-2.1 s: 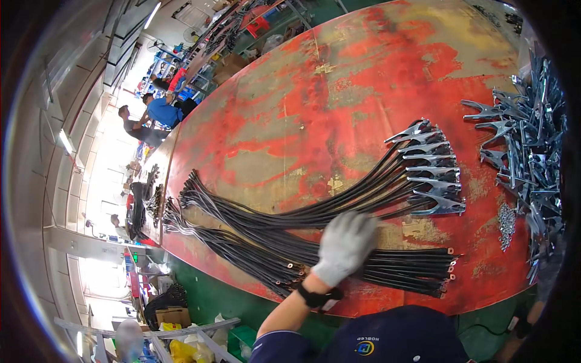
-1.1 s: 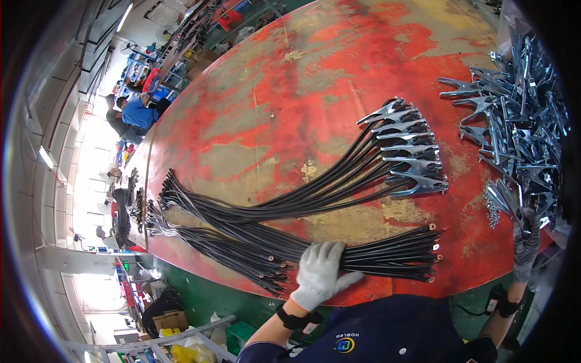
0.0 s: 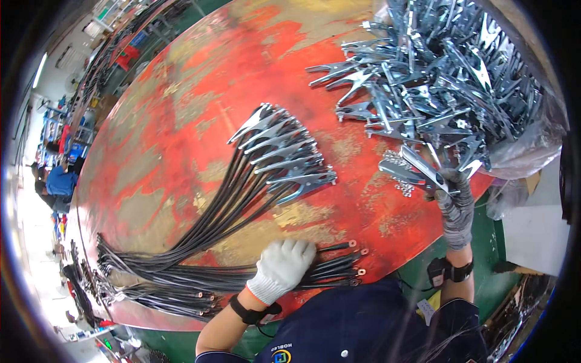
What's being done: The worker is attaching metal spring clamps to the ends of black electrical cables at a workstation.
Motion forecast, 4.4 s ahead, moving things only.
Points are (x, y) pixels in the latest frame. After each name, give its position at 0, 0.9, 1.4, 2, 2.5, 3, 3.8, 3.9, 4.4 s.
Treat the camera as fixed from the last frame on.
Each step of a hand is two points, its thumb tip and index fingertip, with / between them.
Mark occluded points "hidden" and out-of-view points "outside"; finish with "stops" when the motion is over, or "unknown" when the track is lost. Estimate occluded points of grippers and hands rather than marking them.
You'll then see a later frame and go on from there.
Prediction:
metal spring clamp: (423, 170) (345, 264) (330, 279) (319, 264) (318, 254) (327, 223) stops
black cable: hidden (213, 270) (212, 266) (213, 268) (213, 264) (228, 253) stops
left hand: (307, 257)/(305, 249) (306, 271)/(313, 258) (310, 280)/(316, 269) (297, 279)/(305, 264) (304, 266)/(304, 251) (319, 232)/(337, 216) (322, 232)/(343, 214) stops
right hand: (436, 194)/(441, 172) (370, 259)/(356, 245) (352, 269)/(338, 259) (352, 255)/(332, 247) (355, 232)/(335, 230) (361, 213)/(354, 205) (364, 218)/(367, 208) (361, 218)/(363, 208) (357, 220)/(356, 210)

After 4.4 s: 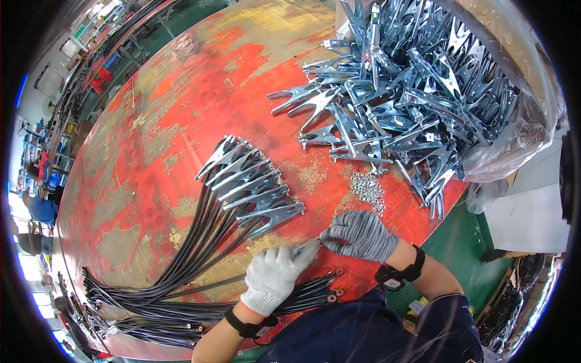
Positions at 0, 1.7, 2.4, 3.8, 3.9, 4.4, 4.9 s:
black cable: (203, 288) (182, 300) hidden (201, 287) stops
left hand: (295, 260)/(316, 241) (293, 253)/(306, 236) (298, 253)/(304, 235) (296, 259)/(311, 241) stops
right hand: (328, 245)/(326, 235) (324, 240)/(326, 235) (323, 230)/(322, 222) (325, 244)/(324, 236) stops

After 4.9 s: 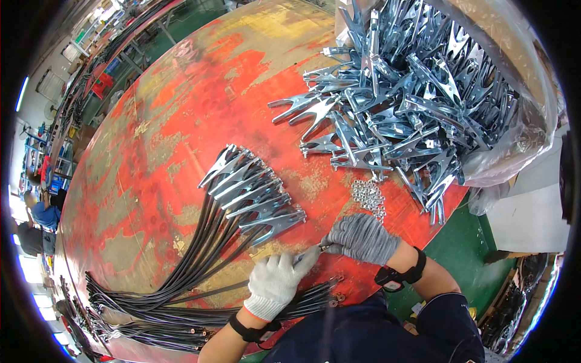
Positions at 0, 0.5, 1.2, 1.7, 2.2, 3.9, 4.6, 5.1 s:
metal spring clamp: (300, 257) (299, 257) (300, 258) (299, 257) (300, 256) (278, 223) stops
metal spring clamp: hidden hidden hidden hidden hidden hidden (429, 166) (408, 187)
black cable: (207, 293) (206, 293) (207, 293) (208, 292) (206, 292) (193, 287) hidden hidden
bundle of black cables: (207, 318) (207, 318) (207, 318) (207, 318) (207, 318) (192, 325) (200, 325) (207, 323)
left hand: (298, 266)/(315, 248) (296, 267)/(314, 249) (297, 266)/(314, 248) (295, 266)/(314, 248) (297, 265)/(312, 249) (219, 312)/(222, 304) (300, 324)/(281, 297) (273, 306)/(266, 298)
right hand: (327, 251)/(327, 240) (327, 252)/(323, 243) (327, 252)/(324, 242) (325, 257)/(325, 242) (340, 263)/(333, 247) unknown

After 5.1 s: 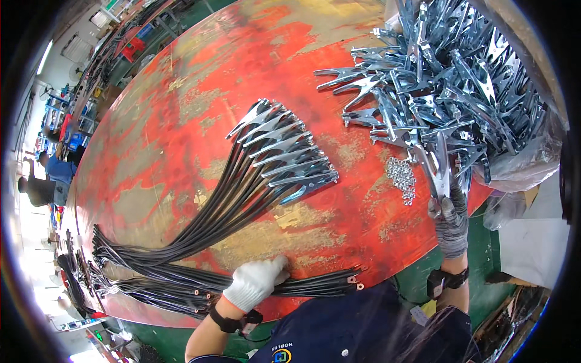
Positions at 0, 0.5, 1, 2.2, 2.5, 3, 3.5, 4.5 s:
metal spring clamp: (439, 172) (428, 177) (434, 179) (351, 260) (336, 263) (322, 268) (318, 264) (332, 234)
black cable: hidden hidden (214, 262) (216, 267) (216, 267) (211, 265) (211, 267) (228, 257)
left hand: (286, 276)/(280, 266) (267, 274)/(275, 266) (278, 273)/(284, 262) (312, 261)/(314, 248) (308, 268)/(314, 255) (299, 278)/(310, 264) (292, 277)/(306, 260) (320, 243)/(346, 228)
right hand: (445, 199)/(443, 173) (436, 201)/(436, 175) (440, 201)/(438, 178) (383, 260)/(373, 243) (367, 263)/(357, 249) (346, 267)/(334, 248) (355, 249)/(340, 241) (396, 214)/(399, 204)

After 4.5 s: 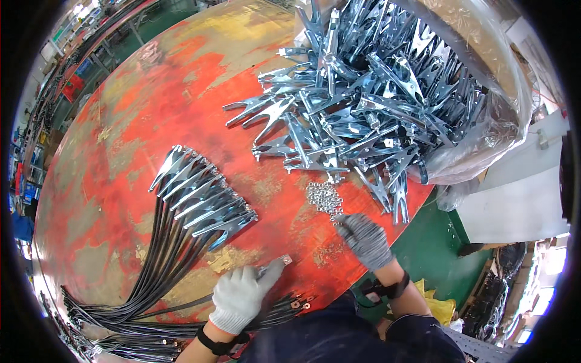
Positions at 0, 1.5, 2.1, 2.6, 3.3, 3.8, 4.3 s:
metal spring clamp: (269, 269) (269, 268) (267, 268) (265, 269) (247, 240) (232, 222) (238, 230)
black cable: (177, 308) (171, 306) (173, 307) (174, 309) (165, 303) (159, 303) (163, 298)
left hand: (259, 279)/(281, 261) (263, 278)/(280, 261) (265, 277)/(277, 263) (259, 279)/(276, 259) (242, 248)/(241, 237) (248, 254)/(242, 224) (175, 324)/(174, 317)
right hand: (332, 236)/(333, 224) (293, 264)/(293, 254) (292, 269)/(289, 254) (310, 286)/(297, 259) (373, 223)/(379, 213) (404, 222)/(410, 198) (399, 227)/(395, 202)

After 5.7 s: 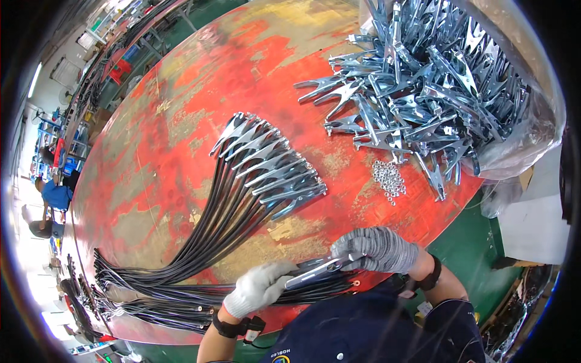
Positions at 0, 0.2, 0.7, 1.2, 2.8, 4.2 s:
metal spring clamp: (321, 270) (320, 281) (309, 285) (306, 278) (309, 243) (311, 241)
black cable: (202, 284) (201, 283) (203, 283) (203, 286) (221, 269) (213, 271)
left hand: (290, 278)/(293, 268) (295, 288)/(299, 280) (294, 293)/(303, 279) (289, 290)/(291, 279) (302, 253)/(317, 237) (304, 250)/(323, 229)
right hand: (348, 268)/(336, 252) (338, 279)/(328, 265) (323, 279)/(313, 271) (330, 271)/(314, 256) (393, 212)/(397, 205) (333, 244)/(335, 224)

